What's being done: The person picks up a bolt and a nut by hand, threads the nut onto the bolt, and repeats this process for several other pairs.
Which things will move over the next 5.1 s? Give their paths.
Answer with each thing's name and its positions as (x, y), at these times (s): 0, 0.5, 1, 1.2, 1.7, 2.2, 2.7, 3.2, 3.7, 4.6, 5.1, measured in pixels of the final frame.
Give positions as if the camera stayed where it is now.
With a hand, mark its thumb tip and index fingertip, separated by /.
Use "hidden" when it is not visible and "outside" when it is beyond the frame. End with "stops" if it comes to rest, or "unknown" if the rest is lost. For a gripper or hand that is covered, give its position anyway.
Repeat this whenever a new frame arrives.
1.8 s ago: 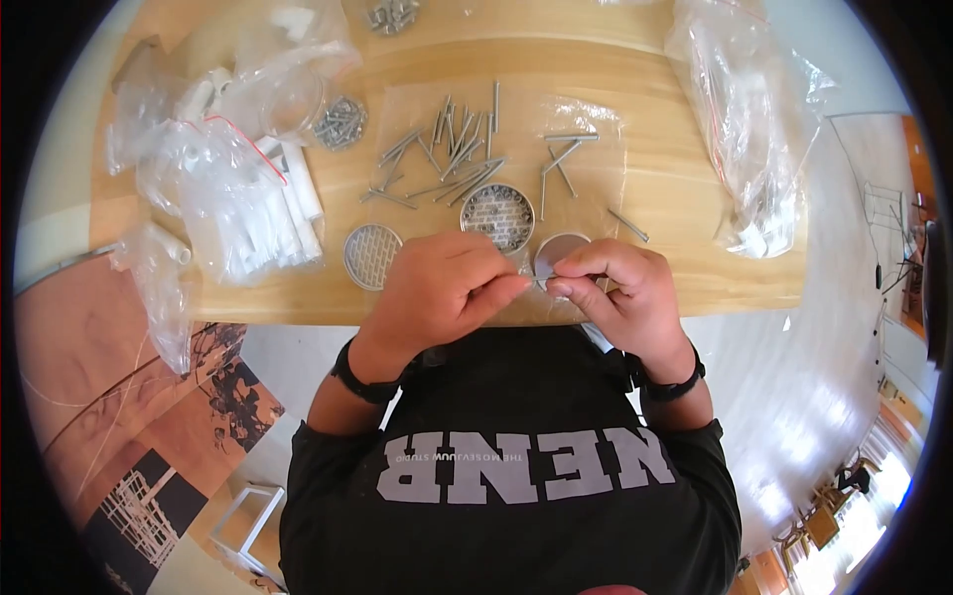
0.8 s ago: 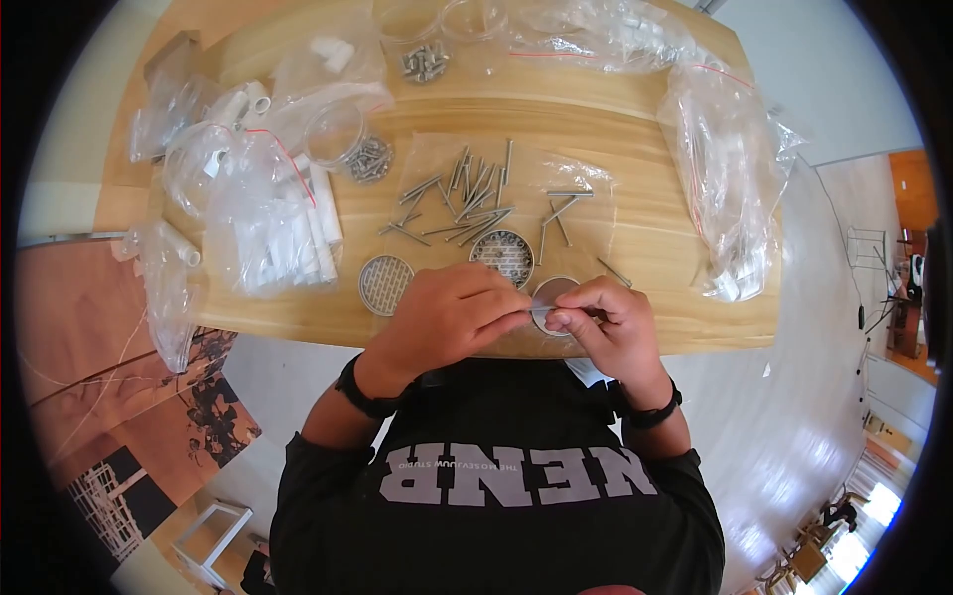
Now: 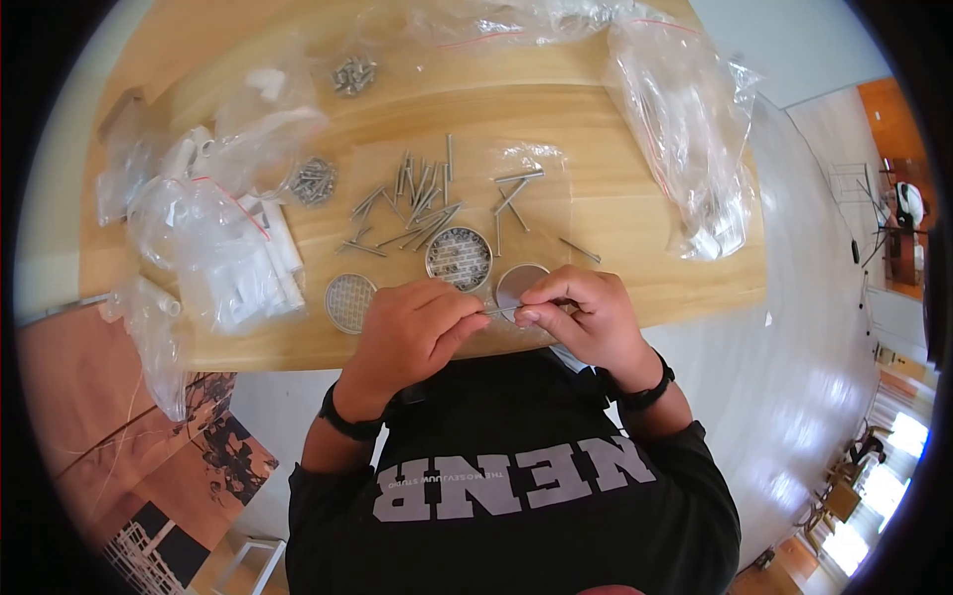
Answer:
long silver bolt: (496, 311) (505, 316) (503, 310) (500, 304) (495, 313) (498, 321) (508, 331) (504, 308) (497, 305) (473, 338) (542, 369)
left hand: (483, 323)/(473, 312) (485, 325)/(482, 327) (485, 321)/(479, 312) (483, 317)/(479, 309) (476, 319)/(470, 337) (478, 328)/(475, 339) (485, 336)/(484, 345) (488, 329)/(481, 310) (476, 310)/(466, 311) (447, 354)/(437, 338) (491, 338)/(475, 329)
right hand: (524, 311)/(527, 301) (527, 321)/(533, 308) (528, 315)/(530, 304) (528, 308)/(528, 299) (528, 310)/(520, 301) (526, 322)/(522, 317) (527, 338)/(531, 333) (536, 305)/(530, 300) (523, 311)/(517, 303) (580, 287)/(574, 276) (602, 257)/(592, 244)

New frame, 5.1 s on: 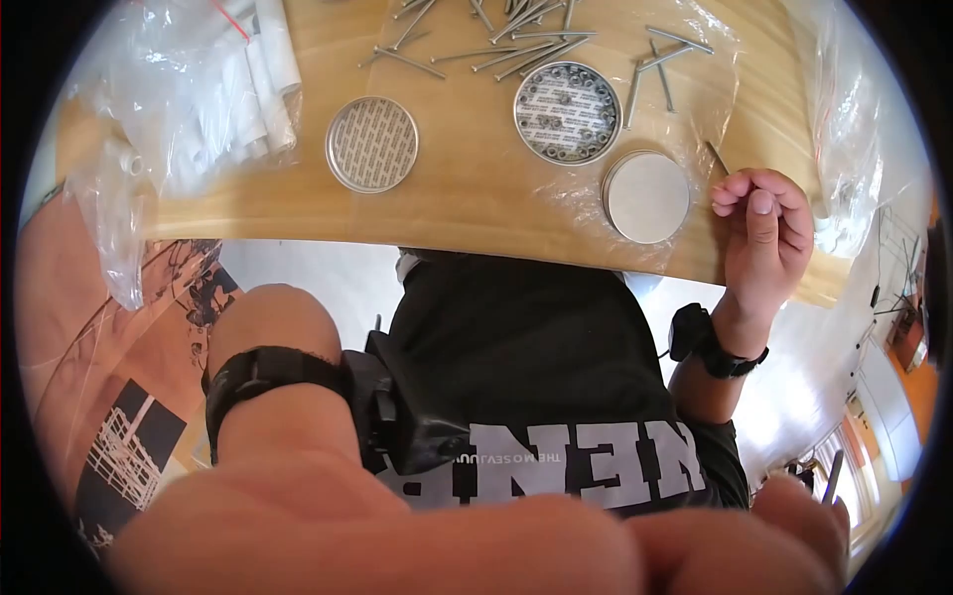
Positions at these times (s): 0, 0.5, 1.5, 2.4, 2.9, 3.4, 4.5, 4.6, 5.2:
long silver bolt: (832, 479) (741, 312) (614, 186) (610, 191) (601, 187) (600, 183) (612, 195) (617, 201) (633, 238)
left hand: (693, 309)/(698, 298) (676, 341)/(661, 341) (581, 190)/(585, 168) (587, 202)/(587, 180) (569, 193)/(576, 175) (572, 190)/(572, 173) (596, 211)/(586, 193) (597, 216)/(585, 200) (596, 247)/(600, 245)
right hand: (758, 196)/(751, 174) (758, 198)/(752, 177) (684, 212)/(678, 191) (645, 219)/(645, 190) (686, 201)/(690, 182) (695, 191)/(700, 168) (660, 204)/(661, 178) (659, 206)/(663, 177) (659, 240)/(665, 217)

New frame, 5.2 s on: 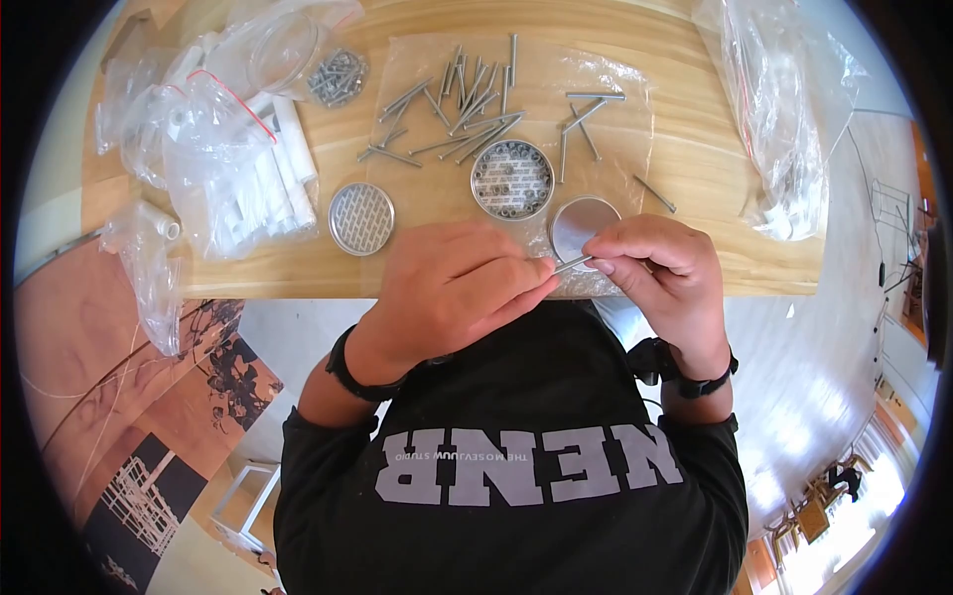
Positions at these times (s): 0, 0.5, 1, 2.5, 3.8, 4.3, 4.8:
long silver bolt: (567, 265) (559, 266) (553, 265) (547, 276) (542, 273) stops
left hand: (542, 277)/(536, 272) (541, 277)/(532, 268) (538, 276)/(526, 265) (528, 291)/(517, 279) (519, 285)/(511, 274) stops
right hand: (593, 263)/(591, 243) (592, 268)/(586, 243) (586, 271)/(584, 243) (582, 283)/(575, 262) (586, 265)/(563, 251) (581, 266)/(557, 245) (580, 274)/(565, 258)

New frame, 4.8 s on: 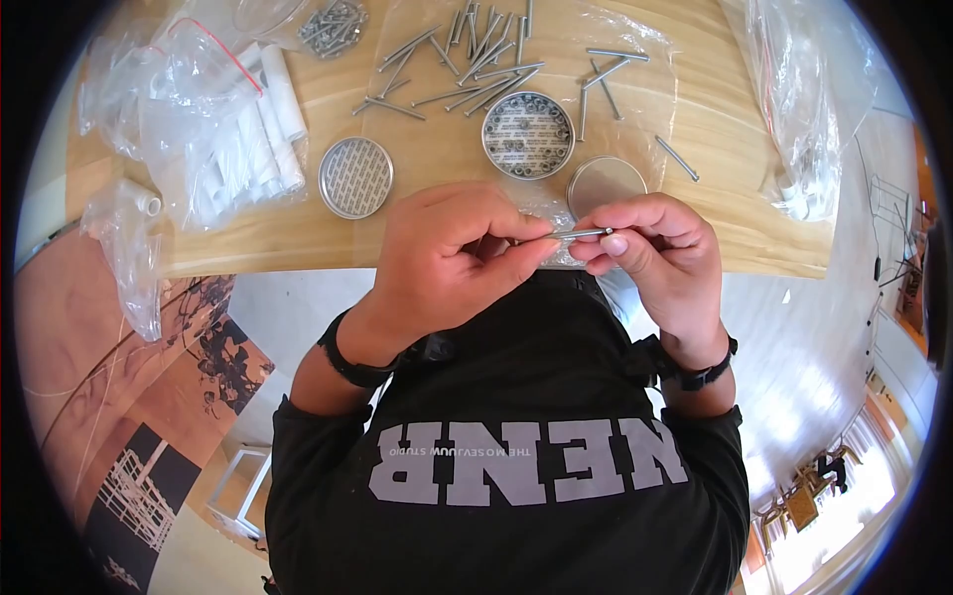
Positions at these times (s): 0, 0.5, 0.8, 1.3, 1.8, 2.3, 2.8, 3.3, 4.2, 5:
long silver bolt: (563, 235) (565, 242) (570, 248) (570, 244) (572, 243) (579, 250) (574, 240) (575, 238) (580, 246) (700, 90)
small silver hex nut: (608, 232) (607, 239) (612, 246) (615, 242) (618, 241) (625, 249) (615, 240) (599, 237) (596, 245) (715, 97)
left hand: (543, 249)/(531, 237) (544, 257)/(534, 245) (547, 261)/(537, 247) (548, 259)/(540, 244) (548, 260)/(541, 242) (552, 262)/(546, 245) (545, 256)/(539, 237) (540, 255)/(533, 237) (546, 258)/(540, 241) (518, 196)/(527, 170)
right hand: (608, 239)/(591, 221) (597, 249)/(600, 230) (598, 247)/(600, 241) (644, 247)/(629, 223) (614, 266)/(613, 256) (610, 265)/(605, 244) (707, 263)/(607, 231) (737, 248)/(621, 215) (607, 279)/(604, 227) (722, 106)/(713, 101)

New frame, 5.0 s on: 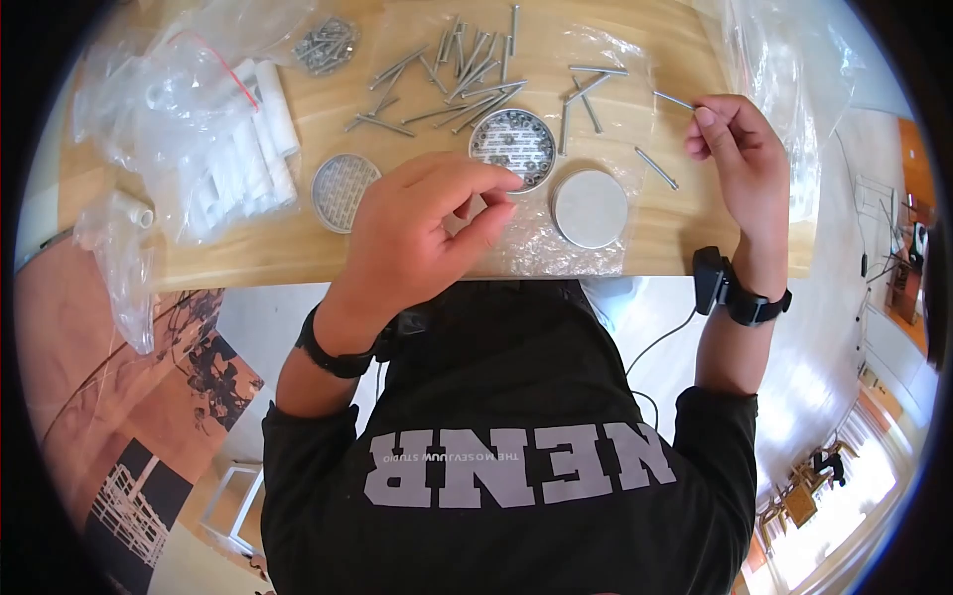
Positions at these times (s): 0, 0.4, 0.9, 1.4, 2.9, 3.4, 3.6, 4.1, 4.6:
long silver bolt: (657, 168) (657, 168) (657, 168) (657, 168) (663, 171) (656, 175) (640, 195) (594, 204) (642, 209)
left hand: (502, 209)/(510, 184) (489, 192)/(500, 169) (483, 167)/(490, 148) (490, 160)/(503, 137) (502, 161)/(497, 150) (509, 165)/(507, 155) (518, 152)/(517, 144) (540, 180)/(535, 165) (543, 177)/(542, 163)

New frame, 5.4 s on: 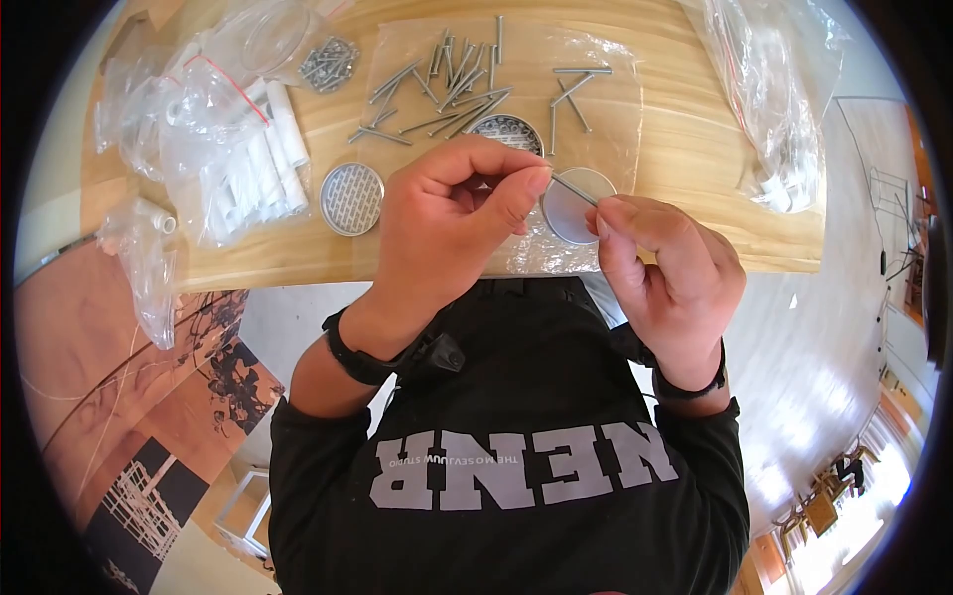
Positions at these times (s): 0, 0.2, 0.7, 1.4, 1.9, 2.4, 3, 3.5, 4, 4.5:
long silver bolt: (578, 192) (579, 191) (588, 207) (589, 236) (600, 234) (584, 212) (577, 206) (554, 198) (549, 208) (560, 212)
small silver hex nut: (549, 173) (552, 172) (565, 194) (578, 229) (593, 230) (583, 211) (585, 204) (571, 195) (580, 207) (590, 212)
left hand: (542, 182)/(539, 163) (543, 183)/(541, 161) (554, 206)/(552, 193) (561, 272)/(555, 230) (575, 257)/(592, 226) (565, 219)/(584, 211) (547, 214)/(561, 198) (533, 212)/(539, 197) (534, 216)/(538, 198) (551, 216)/(547, 199)
right hand: (595, 228)/(610, 215) (590, 226)/(609, 214) (611, 232)/(609, 214) (599, 245)/(585, 238) (598, 243)/(591, 236) (604, 241)/(594, 205) (617, 291)/(600, 208) (629, 304)/(616, 221) (630, 291)/(622, 224) (606, 275)/(590, 216)

